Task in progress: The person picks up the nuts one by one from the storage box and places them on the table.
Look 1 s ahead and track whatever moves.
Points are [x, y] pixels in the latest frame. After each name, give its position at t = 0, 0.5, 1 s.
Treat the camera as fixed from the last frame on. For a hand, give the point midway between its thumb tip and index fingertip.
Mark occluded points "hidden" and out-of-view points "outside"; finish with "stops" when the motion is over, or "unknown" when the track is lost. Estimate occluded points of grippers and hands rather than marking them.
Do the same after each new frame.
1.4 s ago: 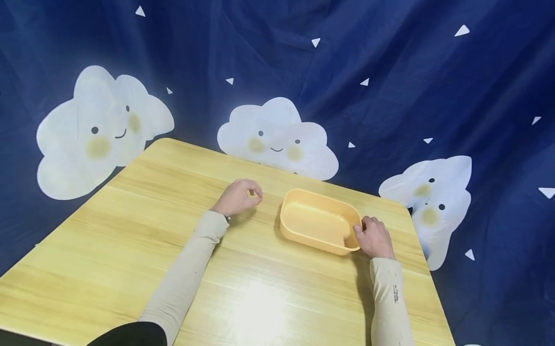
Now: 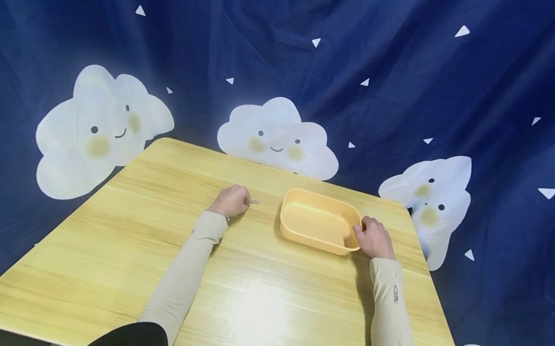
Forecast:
left hand: [244, 208] [246, 195] [235, 188]

